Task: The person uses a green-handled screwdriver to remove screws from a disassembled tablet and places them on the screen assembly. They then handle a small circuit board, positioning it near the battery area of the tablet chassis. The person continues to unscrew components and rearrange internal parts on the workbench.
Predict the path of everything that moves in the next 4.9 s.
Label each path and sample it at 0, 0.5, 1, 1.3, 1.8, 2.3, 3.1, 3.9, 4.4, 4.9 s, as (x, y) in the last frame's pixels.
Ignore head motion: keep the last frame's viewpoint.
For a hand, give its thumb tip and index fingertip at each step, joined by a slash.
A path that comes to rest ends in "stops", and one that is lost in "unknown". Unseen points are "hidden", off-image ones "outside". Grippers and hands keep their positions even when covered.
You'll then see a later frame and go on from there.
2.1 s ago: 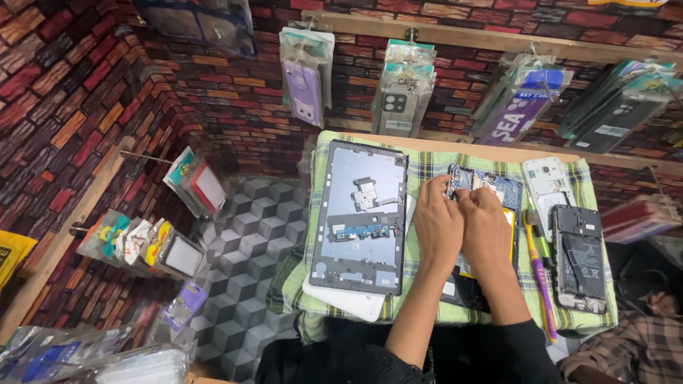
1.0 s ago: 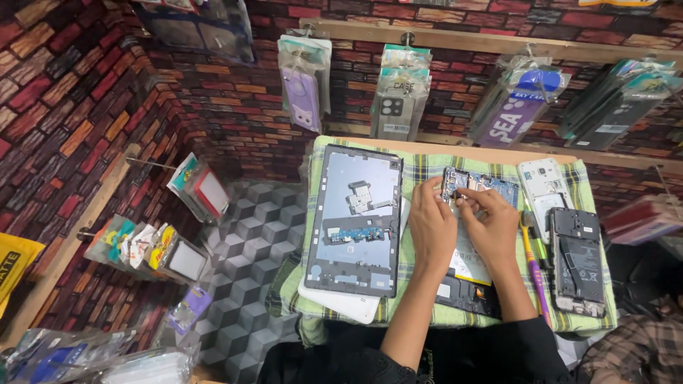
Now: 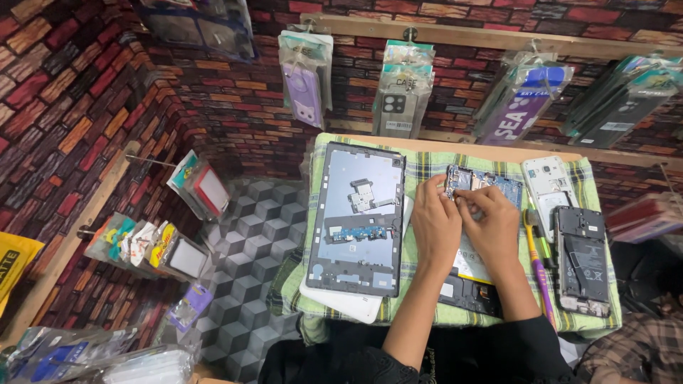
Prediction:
right hand: (459, 201)/(459, 189) (453, 207)/(456, 203) (446, 208)/(449, 203) (454, 202)/(452, 192) (457, 191)/(460, 188) (459, 190)/(458, 187) (449, 194)/(455, 192) (458, 192)/(454, 189) (448, 195)/(451, 193) (482, 200)/(472, 191)

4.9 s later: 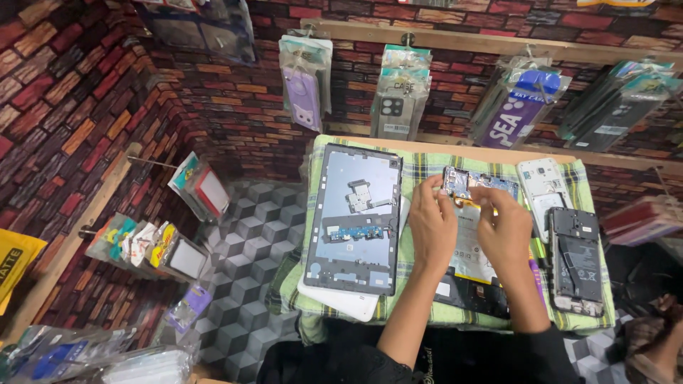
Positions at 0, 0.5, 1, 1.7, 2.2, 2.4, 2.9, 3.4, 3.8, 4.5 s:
small metal shield plate: (360, 196) (361, 192) (363, 187) (459, 181) (466, 183) (470, 185) (467, 183) stops
gray tablet back cover: (353, 219) (353, 219) (353, 219) (353, 219) (355, 217) (356, 221) (358, 226) (374, 231) (365, 218) (361, 215)
left hand: (442, 192)/(440, 178) (398, 201)/(384, 172) (362, 192)/(357, 170) (450, 182)/(453, 165) (447, 189)/(458, 173) (450, 199)/(458, 181) (451, 203)/(453, 184) (406, 304)/(382, 228) (353, 292)/(321, 209) (472, 266)/(487, 237)
right hand: (485, 199)/(475, 190) (476, 245)/(469, 236) (473, 244)/(465, 236) (471, 246)/(464, 237) (472, 245)/(463, 237) (471, 244)/(466, 237) (470, 245)/(463, 237) (435, 284)/(442, 259) (394, 289)/(407, 251) (536, 260)/(555, 250)

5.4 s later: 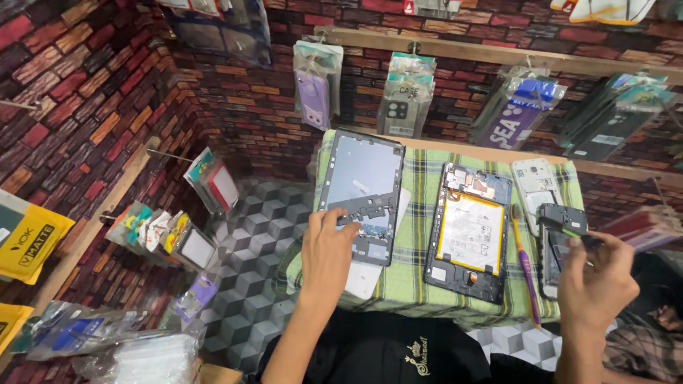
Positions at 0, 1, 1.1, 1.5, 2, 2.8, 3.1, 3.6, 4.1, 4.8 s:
green and black screwdriver: (574, 239) (542, 261) (547, 261) (585, 252) (517, 211) (518, 213) (512, 212) (504, 214) (506, 213) (499, 213)
left hand: (352, 237)/(356, 224) (358, 232)/(355, 228) (359, 228)/(355, 224) (480, 229)/(471, 224) (455, 196)/(447, 193) (461, 200)/(453, 196) (460, 200)/(453, 197) (457, 197)/(450, 195) stops
right hand: (578, 242)/(590, 246) (568, 264)/(595, 262) (573, 268)/(599, 266) (609, 256)/(641, 264) (540, 210)/(568, 218) (538, 217)/(564, 226) (532, 215)/(556, 224) (516, 220)/(540, 227) (523, 217)/(547, 226) (502, 214)/(538, 224)

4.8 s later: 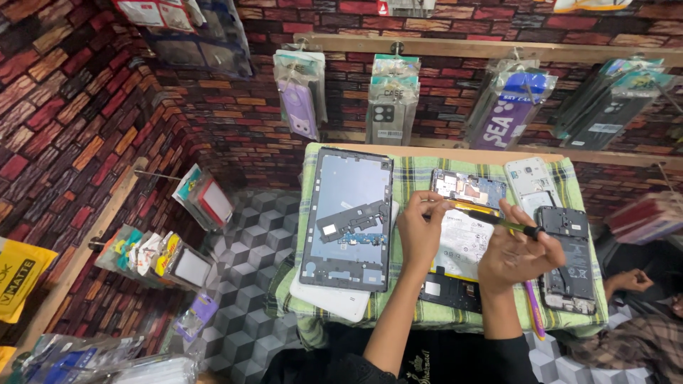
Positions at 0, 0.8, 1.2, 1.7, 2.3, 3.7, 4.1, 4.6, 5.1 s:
green and black screwdriver: (496, 221) (489, 216) (489, 214) (516, 201) (517, 202) (501, 176) (501, 177) (501, 175) (507, 178)
left hand: (450, 202)/(440, 200) (446, 199)/(437, 193) (444, 197)/(435, 191) (437, 214)/(446, 191) (446, 220)/(454, 194) (432, 209)/(440, 186) (435, 213)/(439, 186) (435, 199)/(426, 180) (438, 200)/(431, 183)
right hand: (500, 221)/(539, 232) (478, 219)/(524, 222) (475, 217)/(519, 220) (507, 204)/(560, 204) (504, 201)/(552, 197) (492, 184)/(522, 161) (486, 180)/(525, 158) (482, 181)/(524, 157) (488, 182)/(530, 161)

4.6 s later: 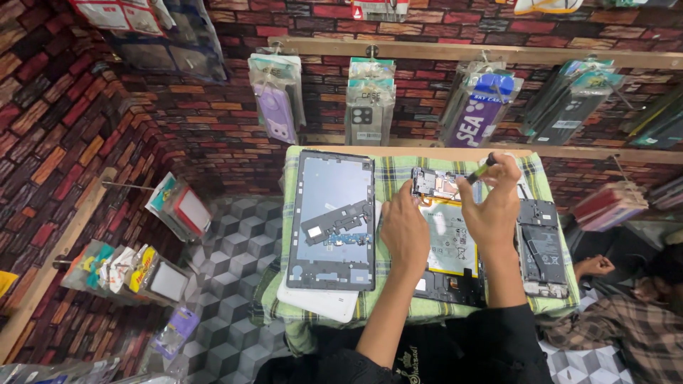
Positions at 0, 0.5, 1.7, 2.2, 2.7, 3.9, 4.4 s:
green and black screwdriver: (478, 173) (483, 176) (481, 177) (484, 174) (470, 178) (482, 182) (494, 181)
left hand: (416, 199)/(407, 180) (419, 200)/(411, 184) (424, 201)/(421, 185) (424, 200)/(422, 185) (425, 201)/(422, 186) (424, 200)/(423, 186) (425, 195)/(420, 181)
right hand: (461, 179)/(498, 155) (466, 180)/(504, 159) (467, 184)/(503, 163) (476, 183)/(509, 153) (454, 185)/(488, 158) (461, 183)/(504, 168) (472, 185)/(522, 167)

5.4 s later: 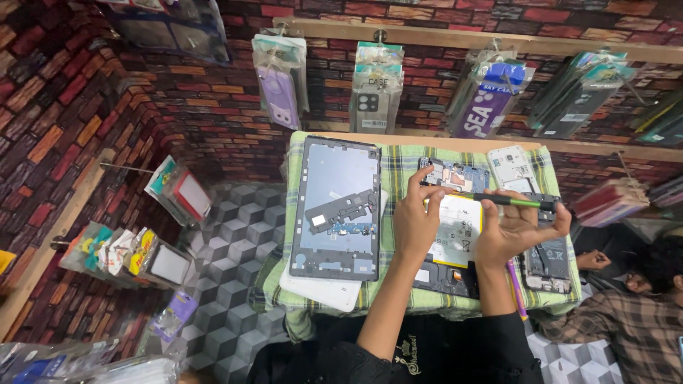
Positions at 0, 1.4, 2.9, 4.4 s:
green and black screwdriver: (502, 199) (503, 199) (512, 192) (512, 169)
left hand: (441, 190)/(429, 168) (444, 190)/(434, 169) (442, 187)/(427, 169) (424, 188)/(425, 177)
right hand: (485, 193)/(554, 201) (488, 193)/(552, 202) (505, 186)/(554, 187) (492, 173)/(536, 153)

